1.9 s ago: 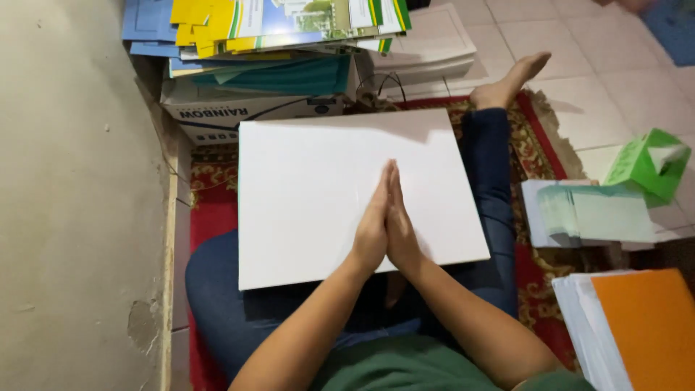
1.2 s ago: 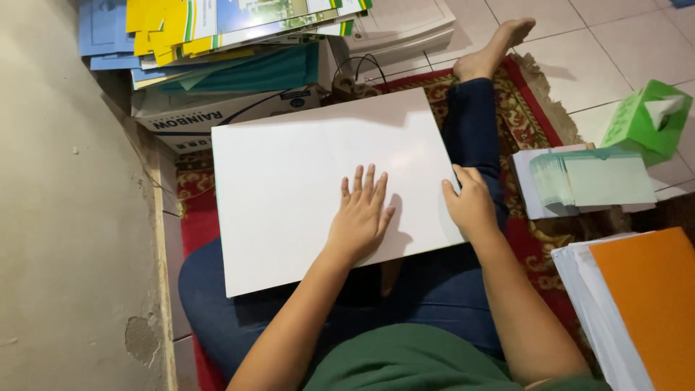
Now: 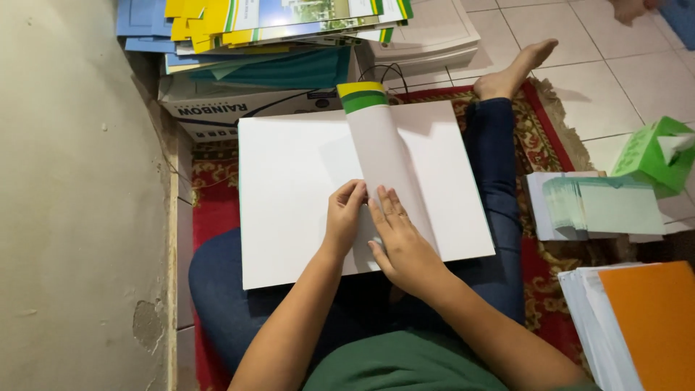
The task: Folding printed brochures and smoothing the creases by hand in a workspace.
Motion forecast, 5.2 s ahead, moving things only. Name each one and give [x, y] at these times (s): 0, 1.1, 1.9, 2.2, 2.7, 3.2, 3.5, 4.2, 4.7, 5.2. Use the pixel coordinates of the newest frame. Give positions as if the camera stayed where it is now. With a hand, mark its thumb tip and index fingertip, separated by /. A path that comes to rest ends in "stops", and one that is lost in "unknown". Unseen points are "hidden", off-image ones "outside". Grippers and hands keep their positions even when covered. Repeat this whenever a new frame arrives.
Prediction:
white brochure with yellow and green stripes: [364, 185] [328, 220] [318, 215] [316, 215] [312, 215] [315, 211] [312, 211] [312, 208] [314, 211] [310, 207]
left hand: [363, 185]/[373, 192] [272, 228]/[274, 236] [350, 164]/[343, 139] [347, 166]/[340, 140] [341, 160]/[327, 138] [351, 152]/[328, 139] [350, 151]/[326, 137] [349, 151]/[324, 136] [344, 153]/[325, 134] [350, 151]/[322, 137]
right hand: [372, 245]/[370, 200] [398, 210]/[391, 195] [374, 230]/[373, 196] [364, 216]/[364, 184] [339, 162]/[331, 134] [359, 213]/[357, 183] [336, 160]/[329, 130] [351, 202]/[349, 169] [330, 152]/[327, 122] [344, 193]/[342, 161]

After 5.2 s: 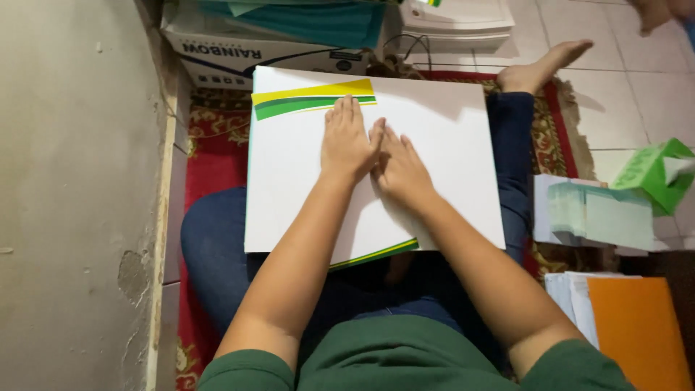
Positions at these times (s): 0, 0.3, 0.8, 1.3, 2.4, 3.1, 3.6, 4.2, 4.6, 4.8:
white brochure with yellow and green stripes: [328, 176] [327, 179] [336, 183] [335, 176] [334, 175] [337, 177] [338, 173] stops
left hand: [385, 123]/[354, 103] [380, 119]/[353, 101] [394, 143]/[376, 112] [395, 97]/[375, 70] [403, 102]/[373, 81] [401, 99]/[374, 84] [406, 103]/[376, 89] [404, 102]/[376, 84] [410, 104]/[378, 88] [411, 105]/[377, 89]
right hand: [368, 167]/[371, 133] [354, 111]/[357, 80] [390, 211]/[395, 178] [391, 206]/[397, 171] [387, 172]/[387, 145] [381, 135]/[378, 104] [394, 193]/[391, 165] [369, 130]/[372, 96] [392, 200]/[394, 170] [397, 215]/[398, 181]

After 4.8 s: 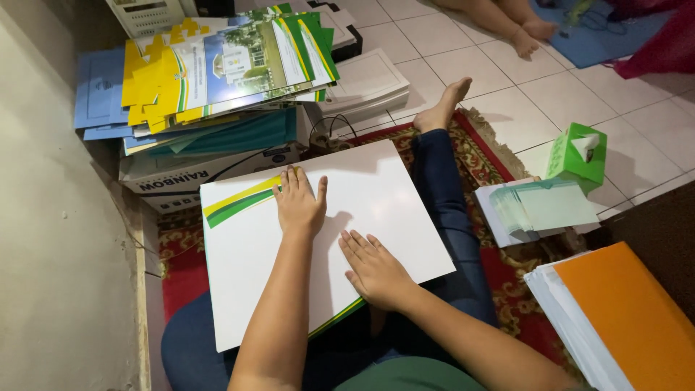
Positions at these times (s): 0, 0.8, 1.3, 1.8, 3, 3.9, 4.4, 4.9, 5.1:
left hand: [327, 177]/[301, 171] [323, 175]/[298, 167] [312, 174]/[294, 166] [315, 175]/[296, 169] [313, 179]/[294, 173] [319, 176]/[297, 170] [319, 176]/[297, 171] [314, 177]/[295, 172] [310, 175]/[295, 171]
right hand: [347, 273]/[340, 242] [337, 263]/[333, 235] [306, 217]/[301, 189] [302, 202]/[294, 171] [301, 202]/[291, 172] [340, 273]/[336, 240] [338, 274]/[334, 240] [309, 225]/[310, 205] [301, 211]/[293, 181]

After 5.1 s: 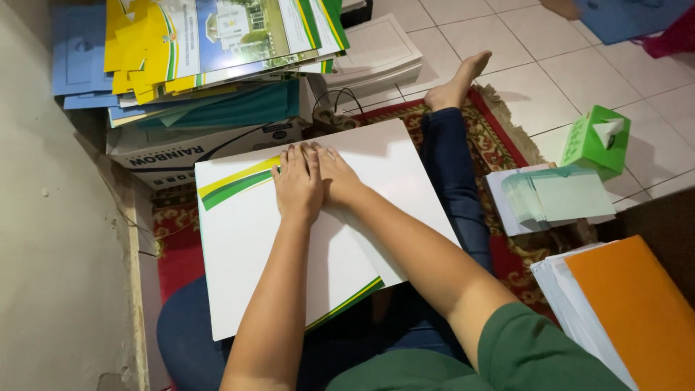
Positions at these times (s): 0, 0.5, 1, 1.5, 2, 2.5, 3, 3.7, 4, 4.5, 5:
right hand: [306, 191]/[297, 158] [314, 199]/[309, 168] [326, 221]/[325, 196] [306, 175]/[296, 145] [326, 224]/[330, 206] [323, 218]/[318, 193] [302, 193]/[295, 160] [342, 268]/[338, 232] [328, 230]/[327, 200] [335, 245]/[335, 213] [336, 246]/[336, 214]

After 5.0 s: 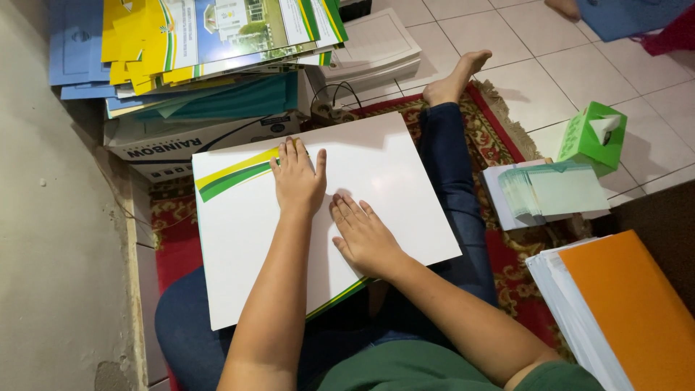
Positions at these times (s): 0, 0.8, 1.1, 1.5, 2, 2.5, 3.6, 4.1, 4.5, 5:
white brochure with yellow and green stripes: [282, 230] [282, 230] [282, 229] [284, 230] [285, 231] [285, 231] [290, 229] [327, 173] [346, 174] [355, 196]
left hand: [324, 149]/[301, 143] [325, 151]/[300, 144] [324, 151]/[299, 142] [324, 152]/[298, 142] [325, 150]/[300, 143] [324, 151]/[300, 143] [328, 152]/[306, 143] [358, 182]/[351, 195] [351, 214]/[352, 249] [338, 221]/[345, 239]
right hand: [333, 238]/[332, 206] [332, 237]/[333, 208] [327, 224]/[325, 196] [322, 215]/[322, 191] [338, 243]/[336, 213] [338, 240]/[347, 206] [363, 238]/[365, 244] [377, 223]/[391, 239] [379, 243]/[392, 251] [423, 250]/[424, 277]

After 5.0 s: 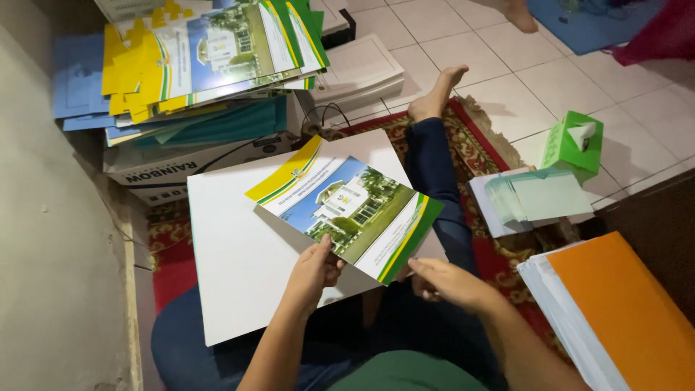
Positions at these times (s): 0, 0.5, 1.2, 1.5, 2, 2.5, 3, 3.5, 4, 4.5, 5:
white brochure with yellow and green stripes: [343, 209] [348, 210] [333, 174] [227, 51] [242, 63] [242, 63] [242, 63] [242, 63] [242, 63] [242, 63] hidden
white brochure with yellow and green stripes: [280, 241] [280, 241] [280, 241] [280, 241] [280, 241] [307, 219] [306, 220] [255, 243] [281, 239] [270, 250] [251, 258]
left hand: [327, 233]/[335, 250] [333, 235]/[342, 259] [321, 246]/[331, 255] [320, 256]/[326, 255] [324, 259]/[327, 256] [359, 292]/[348, 269] [354, 265]/[349, 261] [305, 253]/[315, 254] [215, 258]/[239, 261] [246, 244]/[240, 243] [276, 191]/[268, 169]
right hand: [411, 257]/[412, 283] [406, 253]/[395, 246] [403, 178]/[393, 175] [317, 22]/[306, 21] [340, 78]/[335, 66] [435, 223]/[432, 212] [443, 211]/[431, 185] [392, 224]/[356, 165] [370, 274]/[379, 279] [376, 260]/[366, 237] [331, 256]/[318, 232]

